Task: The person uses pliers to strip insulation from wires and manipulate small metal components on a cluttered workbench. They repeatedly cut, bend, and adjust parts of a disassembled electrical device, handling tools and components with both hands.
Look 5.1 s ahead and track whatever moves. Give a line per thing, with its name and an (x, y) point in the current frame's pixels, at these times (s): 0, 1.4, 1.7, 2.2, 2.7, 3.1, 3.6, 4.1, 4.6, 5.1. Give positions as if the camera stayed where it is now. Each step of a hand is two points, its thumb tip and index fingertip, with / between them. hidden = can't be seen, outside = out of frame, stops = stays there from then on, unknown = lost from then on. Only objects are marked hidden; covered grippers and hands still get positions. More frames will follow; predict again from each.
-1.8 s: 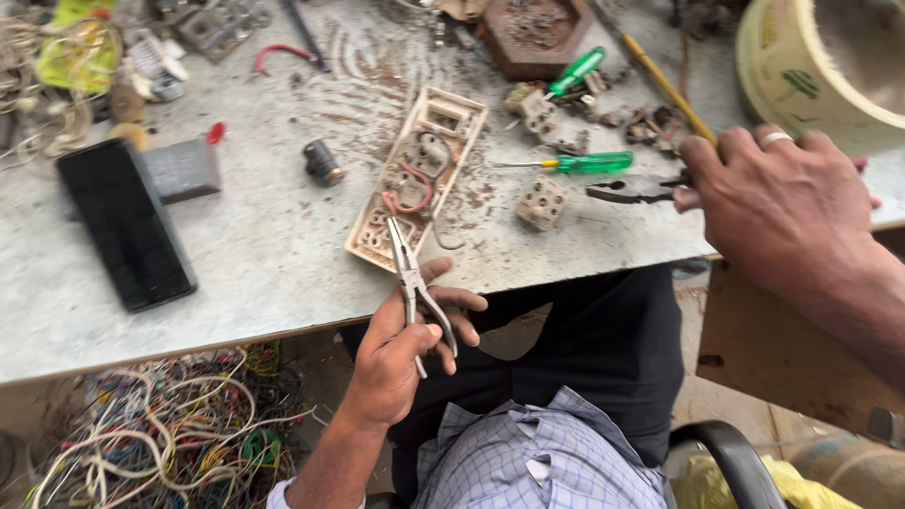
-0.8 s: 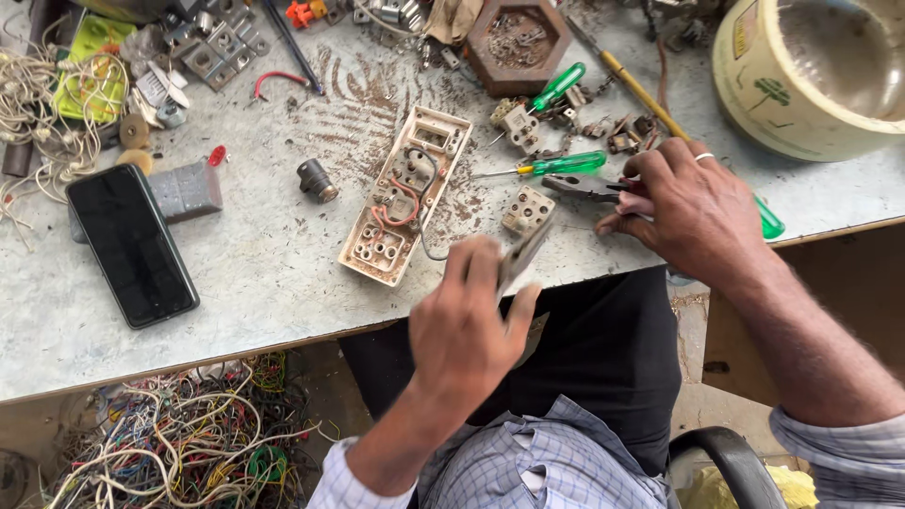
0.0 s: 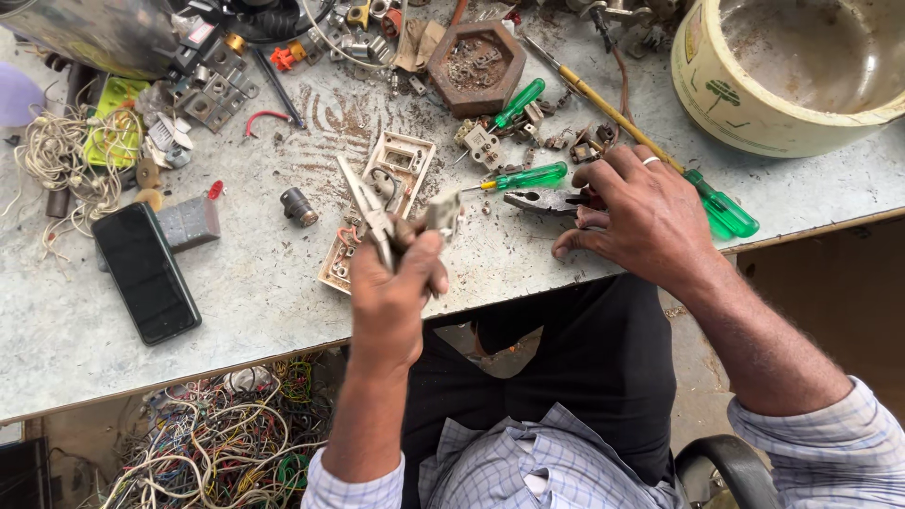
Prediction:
grey needle-nose pliers: (378, 223) (350, 285) (371, 304) (387, 325) (460, 369) (459, 379) (450, 367) (435, 354) (439, 329) (433, 329)
red-handled combination pliers: (577, 205) (495, 227) stops
square ceramic socket block: (443, 215) (425, 279) (428, 278) (454, 228) (460, 58) (437, 65) (418, 68) stops
small brass terminal piece: hidden hidden hidden hidden hidden hidden hidden hidden (451, 275) (437, 293)
left hand: (430, 237)/(415, 249) (425, 311)/(389, 300) (455, 311)/(413, 269) (409, 320)/(400, 331) (456, 384)/(461, 360) (462, 392)/(461, 374) (455, 380)/(439, 385) (434, 379)/(457, 378) (436, 353)/(466, 350) (431, 346)/(458, 336)
right hand: (563, 244)/(583, 179) (455, 276)/(456, 267) (486, 274)/(455, 254) (485, 236)/(484, 210) (488, 57)/(494, 35) (468, 56)/(482, 35) (529, 194)/(524, 181) (463, 229)/(459, 216) (463, 288)/(462, 275) (449, 311)/(448, 298)

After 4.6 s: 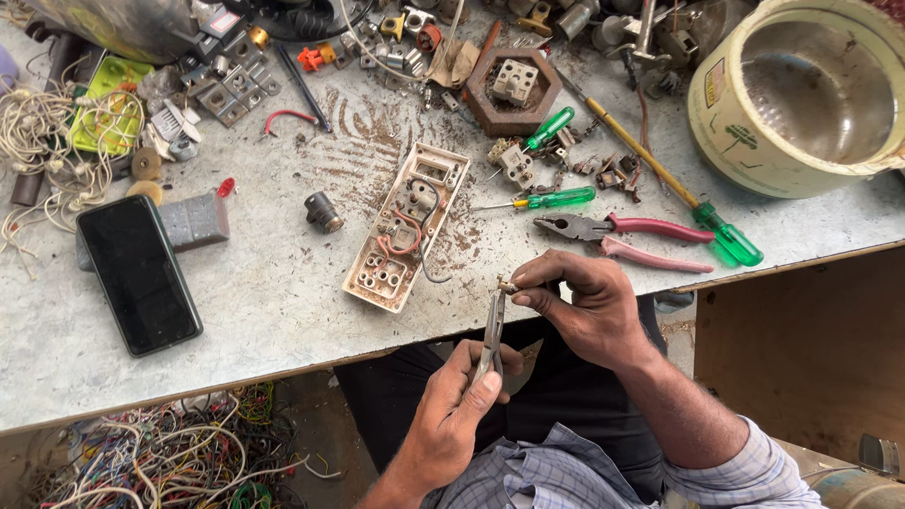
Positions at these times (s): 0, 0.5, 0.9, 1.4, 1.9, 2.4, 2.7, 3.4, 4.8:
grey needle-nose pliers: (491, 344) (485, 344) (479, 343) (478, 351) (477, 331) (473, 337) (482, 349) (460, 348) (463, 363)
red-handled combination pliers: (609, 235) (609, 235) (609, 235) (609, 235) (609, 235) (598, 226) (605, 234) (560, 371) (552, 309)
small brass terminal piece: (506, 288) (493, 307) (488, 312) (482, 317) (483, 311) (476, 311) (486, 328) (471, 322) (461, 351)
left hand: (494, 368)/(514, 366) (490, 361)/(506, 352) (484, 362)/(504, 354) (503, 374)/(485, 369) (514, 376)/(494, 381) (517, 369)/(488, 375) (522, 365)/(494, 373) (485, 331)/(456, 357) (486, 362)/(473, 366)
right hand: (517, 303)/(519, 289) (506, 325)/(507, 312) (501, 332)/(503, 320) (496, 337)/(497, 326) (562, 290)/(564, 277) (625, 267)/(622, 215) (625, 261)/(620, 219) (548, 392)/(525, 384) (490, 355)/(494, 320)

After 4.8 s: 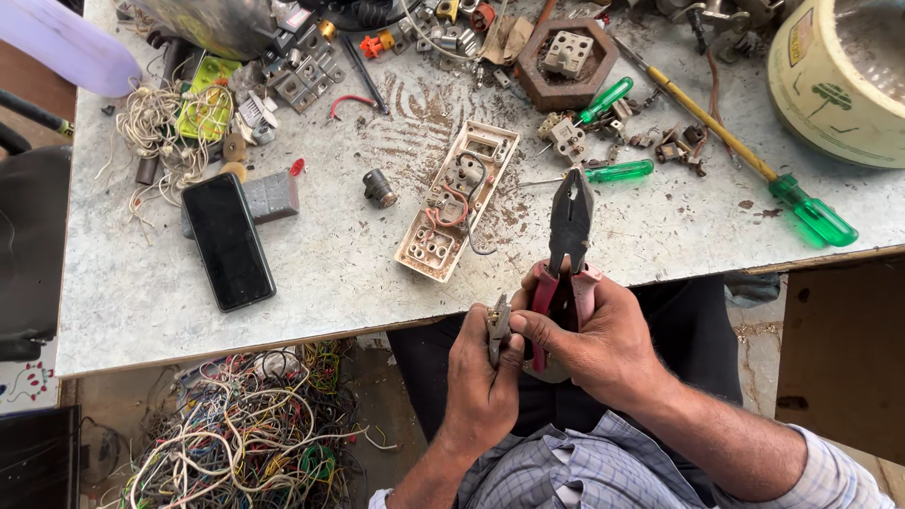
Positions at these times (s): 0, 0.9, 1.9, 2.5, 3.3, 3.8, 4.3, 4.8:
grey needle-nose pliers: (498, 329) (477, 339) (444, 339) (444, 346) (438, 344) (430, 343) (423, 348) (419, 354)
red-handled combination pliers: (566, 269) (557, 300) (520, 375) (524, 376) (509, 362) (513, 372) (518, 380) (509, 389)
small brass terminal piece: (496, 318) (481, 319) (449, 328) (453, 338) (432, 329) (428, 330) (432, 345) (436, 356)
left hand: (519, 330)/(508, 333) (522, 347)/(484, 359) (455, 325)/(443, 337) (446, 326)/(440, 343) (455, 330)/(447, 345) (435, 325)/(430, 343) (425, 316)/(422, 341) (407, 311)/(404, 337)
right hand: (521, 321)/(529, 290) (545, 341)/(529, 321) (531, 421)/(517, 416) (518, 419)/(516, 416) (505, 392)/(504, 373) (511, 413)/(511, 413) (515, 425)/(517, 426) (509, 433)/(519, 439)

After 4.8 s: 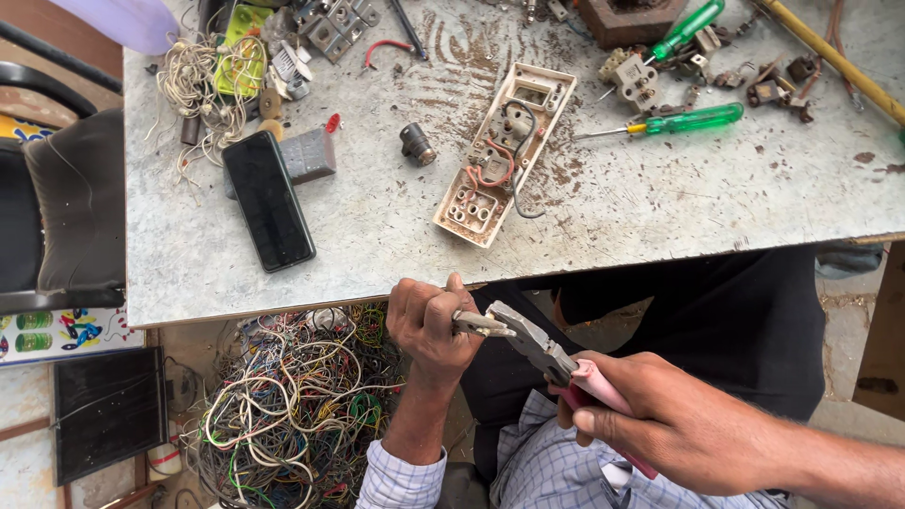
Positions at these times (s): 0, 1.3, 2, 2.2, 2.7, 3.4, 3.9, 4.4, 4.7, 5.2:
grey needle-nose pliers: (471, 322) (483, 318) (483, 307) (487, 320) (488, 383) (501, 331) (490, 320) (495, 334) (502, 319) (506, 313)
red-handled combination pliers: (570, 376) (564, 358) (557, 327) (564, 317) (594, 330) (590, 329) (580, 356) (591, 382) (592, 374) (584, 347)
small brass terminal piece: (489, 328) (490, 317) (479, 297) (478, 304) (489, 358) (504, 311) (501, 315) (514, 341) (517, 325) (513, 301)
left hand: (459, 277)/(456, 305) (494, 287)/(480, 309) (503, 291)/(498, 308) (527, 304)/(505, 339) (544, 429)/(498, 436) (528, 328)/(517, 343) (498, 294)/(483, 315) (475, 285)/(468, 323) (491, 289)/(480, 311) (527, 291)/(508, 314)
right hand: (566, 416)/(577, 422) (548, 399)/(567, 391) (556, 341)/(550, 321) (567, 336)/(557, 300) (583, 328)/(606, 281) (598, 344)/(570, 305) (572, 393)/(557, 379) (582, 428)/(571, 412) (573, 422)/(590, 413) (567, 362)/(577, 356)

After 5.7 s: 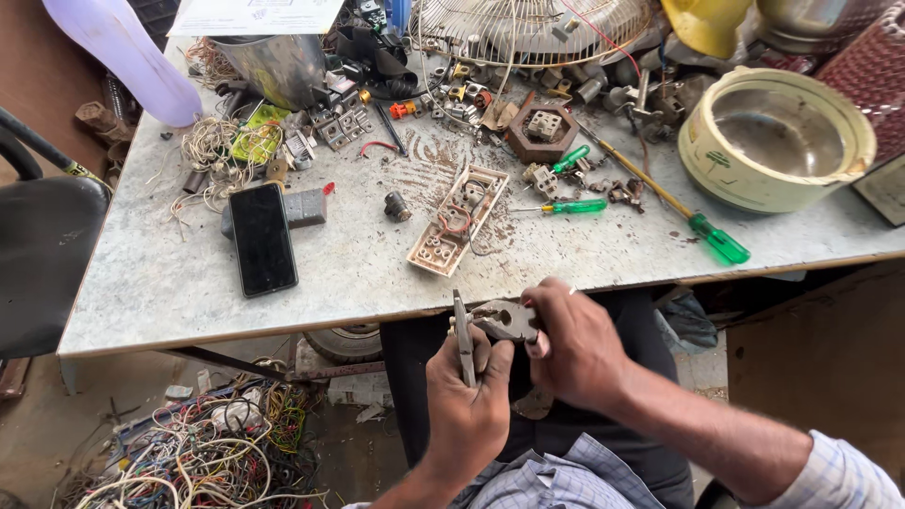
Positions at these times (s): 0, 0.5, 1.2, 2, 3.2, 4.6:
grey needle-nose pliers: (464, 344) (509, 450) (459, 445) (445, 470) (433, 347) (435, 302)
red-handled combination pliers: (534, 328) (585, 384) (549, 361) (573, 464) (567, 362) (590, 349)
small brass terminal piece: (460, 324) (517, 434) (459, 421) (449, 452) (437, 333) (432, 292)
left hand: (509, 343)/(485, 371) outside/(502, 502) (474, 501)/(456, 484) (478, 487)/outside (450, 342)/(439, 360) (453, 292)/(443, 312)
right hand: (529, 334)/(527, 299) (575, 346)/(577, 331) (540, 359)/(534, 303) (557, 478)/(544, 461) (552, 395)/(536, 372) (560, 388)/(543, 377)

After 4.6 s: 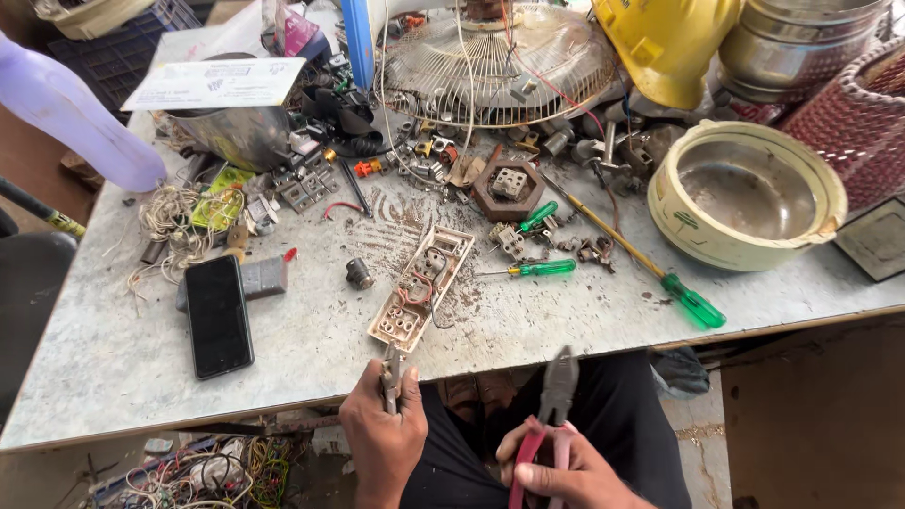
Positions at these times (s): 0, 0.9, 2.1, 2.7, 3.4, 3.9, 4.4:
grey needle-nose pliers: (392, 379) (443, 315) (454, 292) (450, 285) (454, 285) (454, 289) (464, 351)
red-handled combination pliers: (550, 424) (592, 336) (534, 338) (508, 348) (511, 340) (514, 336) (552, 289)
small brass terminal piece: (389, 368) hidden (461, 288) (457, 280) (462, 279) (455, 278) (474, 331)
left hand: (410, 367)/(399, 389) (451, 320)/(452, 296) (464, 290)/(450, 297) (459, 289)/(444, 290) (457, 292)/(445, 294) (481, 294)/(464, 308) (491, 397)/(464, 398)
right hand: (518, 471)/(504, 452) (555, 412)/(539, 348) (519, 397)/(507, 352) (506, 408)/(492, 388) (510, 396)/(495, 379) (516, 366)/(513, 328) (548, 275)/(575, 247)

